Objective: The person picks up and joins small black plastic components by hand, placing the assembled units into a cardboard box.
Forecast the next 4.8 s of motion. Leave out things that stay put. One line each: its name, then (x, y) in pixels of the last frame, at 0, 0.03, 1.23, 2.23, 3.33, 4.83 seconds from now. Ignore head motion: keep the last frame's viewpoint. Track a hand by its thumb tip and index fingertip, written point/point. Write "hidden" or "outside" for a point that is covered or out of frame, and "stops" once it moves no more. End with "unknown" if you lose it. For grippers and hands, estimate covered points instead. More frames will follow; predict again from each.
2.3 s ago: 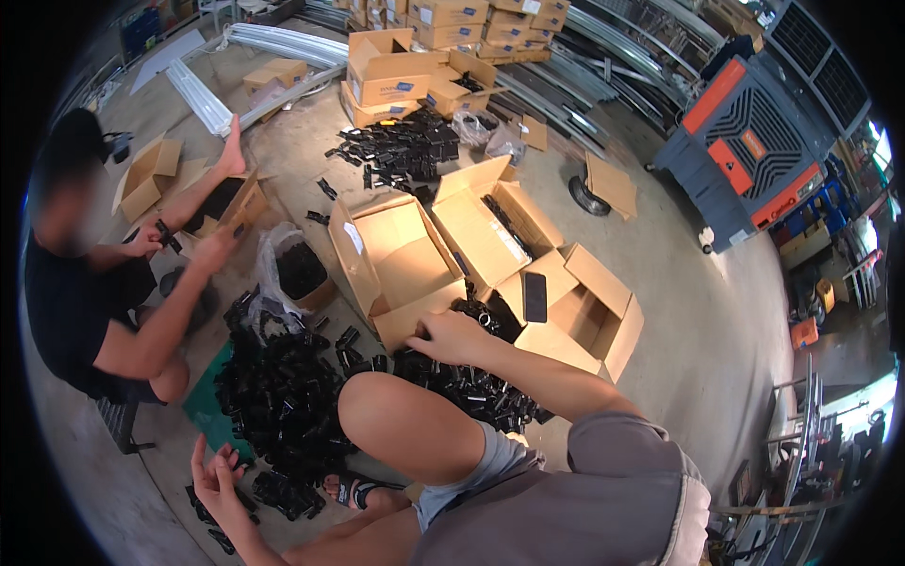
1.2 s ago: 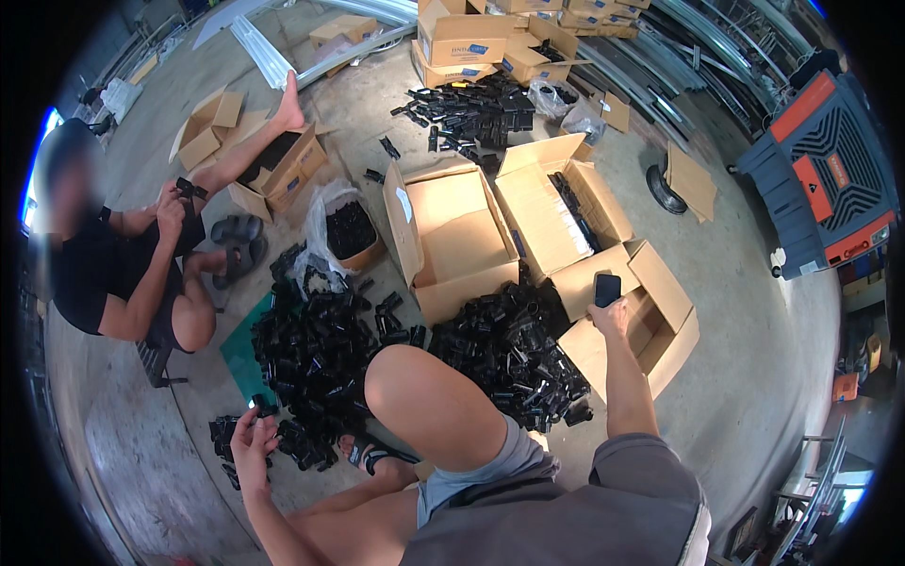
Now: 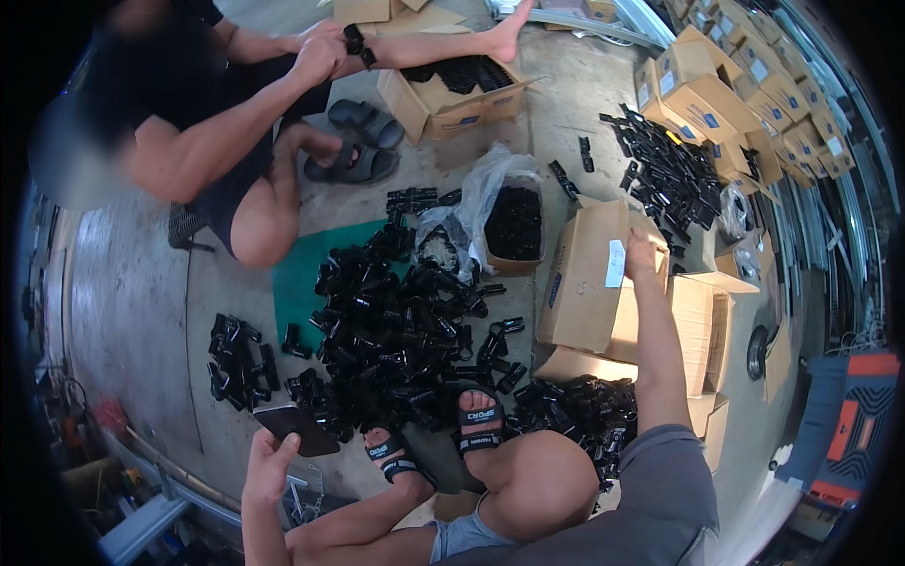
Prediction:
black smartphone: (297, 429) (296, 432) outside (403, 561) hidden hidden
flat cardboard sheet: (631, 300) (626, 300) (246, 444) (439, 530) hidden hidden
left hand: (295, 437)/(299, 428) (295, 443)/(299, 433) (235, 514)/(234, 511) (421, 553)/(415, 553) (311, 516)/(306, 507) (270, 461)/(265, 439)
right hand: (614, 254)/(618, 224) (609, 254)/(611, 224) (314, 461)/(251, 427) (438, 381)/(415, 351) (625, 426)/(654, 408) (634, 372)/(646, 356)

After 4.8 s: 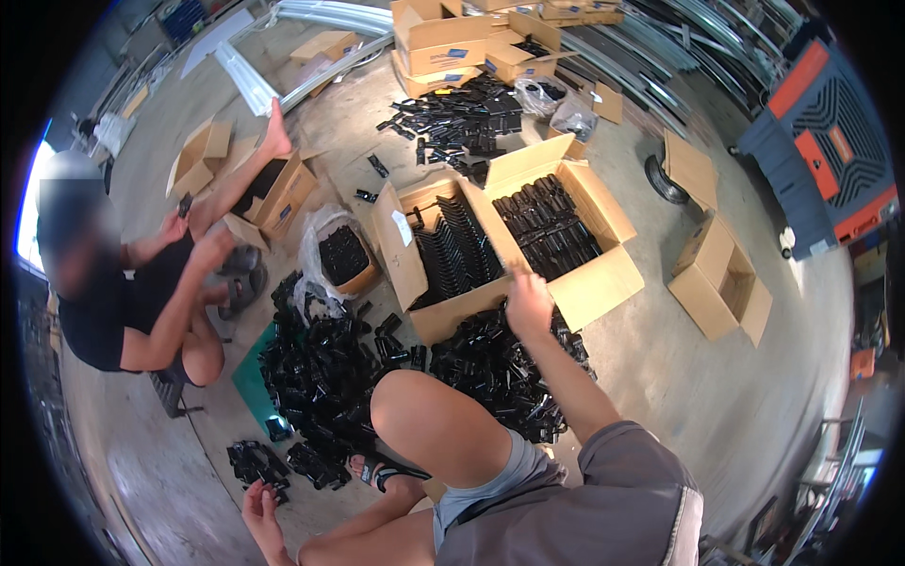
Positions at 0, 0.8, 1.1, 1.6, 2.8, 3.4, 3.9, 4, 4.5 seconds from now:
white-labelled cardboard box of stacked black parts: (444, 255) (444, 255) (444, 255) (426, 249) (450, 253) (448, 245) (451, 242) (444, 247) (433, 254)
left hand: (264, 490)/(259, 478) (241, 432)/(235, 407) (245, 419)/(241, 396) (266, 408)/(277, 390) (297, 478)/(290, 452) (311, 471)/(303, 447) (304, 464)/(296, 443) (305, 466)/(296, 442) (317, 474)/(305, 450)
right hand: (519, 288)/(519, 268) (391, 241)/(393, 212) (323, 272)/(315, 242) (410, 256)/(426, 229) (524, 285)/(532, 279) (451, 300)/(468, 283) (462, 295)/(473, 282) (466, 302)/(478, 289) (455, 344)/(455, 315)

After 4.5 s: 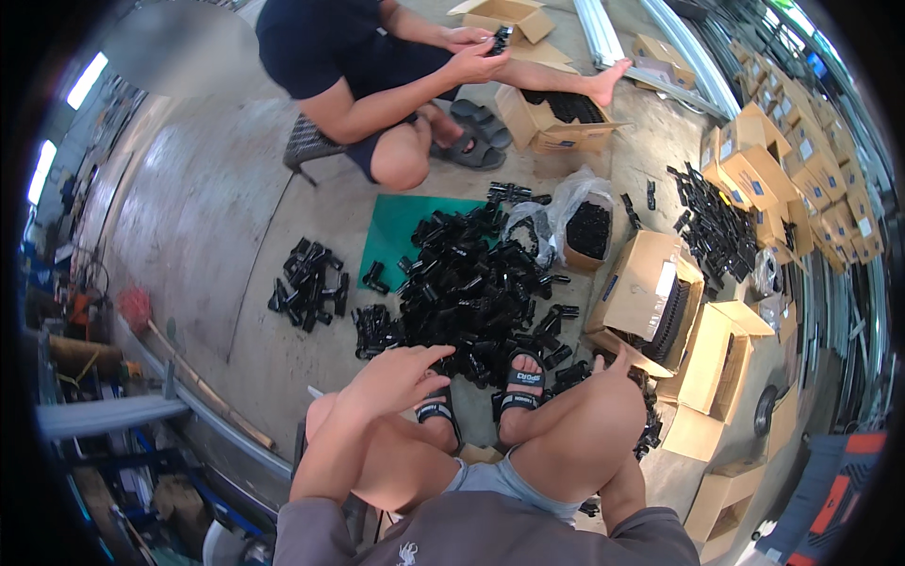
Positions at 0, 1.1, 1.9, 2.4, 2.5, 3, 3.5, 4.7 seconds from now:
black pipe joint connector: hidden hidden hidden hidden hidden hidden (537, 392) (547, 299)
left hand: (446, 381)/(451, 349) (522, 386)/(521, 363) (542, 417)/(523, 384) (549, 437)/(539, 402) (552, 440)/(547, 402) (552, 434)/(550, 402) (531, 411)/(526, 390) (544, 336)/(559, 271)
right hand: (590, 372)/(608, 353) (577, 390)/(594, 358) (574, 315)/(586, 288) (562, 296)/(572, 268) (567, 294)/(580, 267) (562, 304)/(577, 267) (585, 385)/(599, 361) (566, 289)/(551, 295)

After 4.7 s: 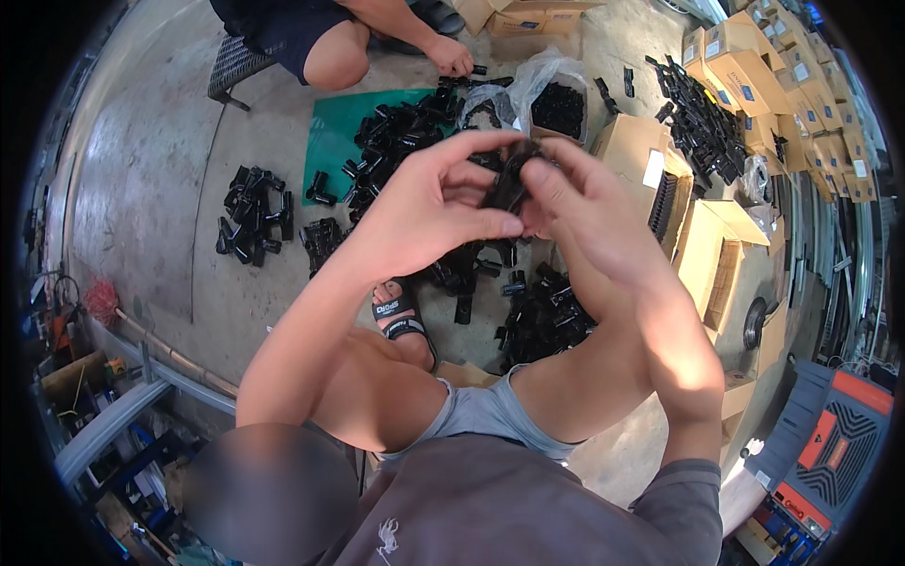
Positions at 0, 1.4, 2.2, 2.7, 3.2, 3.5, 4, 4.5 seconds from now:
black pipe joint connector: (509, 178) (523, 219) (505, 188) (514, 195) (513, 192) (517, 190) (520, 204) (524, 204)
left hand: (509, 229)/(522, 141) (509, 261)/(536, 177) (512, 224)/(473, 191) (517, 228)/(484, 195) (514, 228)/(483, 194) (517, 230)/(486, 195) (518, 236)/(485, 176) (512, 239)/(482, 196)
right hand: (535, 161)/(514, 173) (531, 223)/(537, 210) (542, 217)/(537, 196) (543, 208)/(535, 196) (542, 203)/(533, 193) (542, 206)/(536, 199) (550, 213)/(536, 196) (538, 213)/(519, 193)

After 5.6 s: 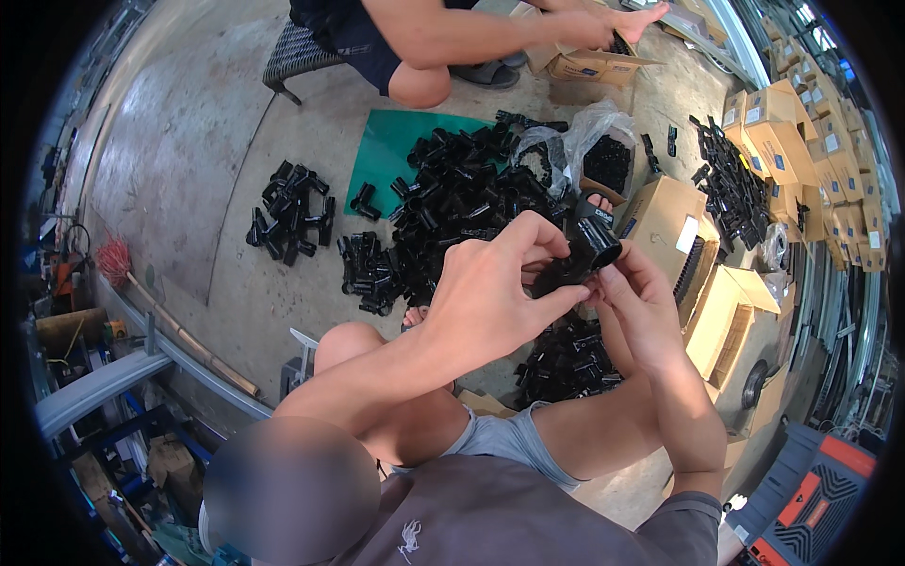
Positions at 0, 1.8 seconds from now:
left hand: (579, 294)/(555, 253) (462, 218)/(458, 195)
right hand: (599, 269)/(590, 262) (631, 434)/(620, 436)

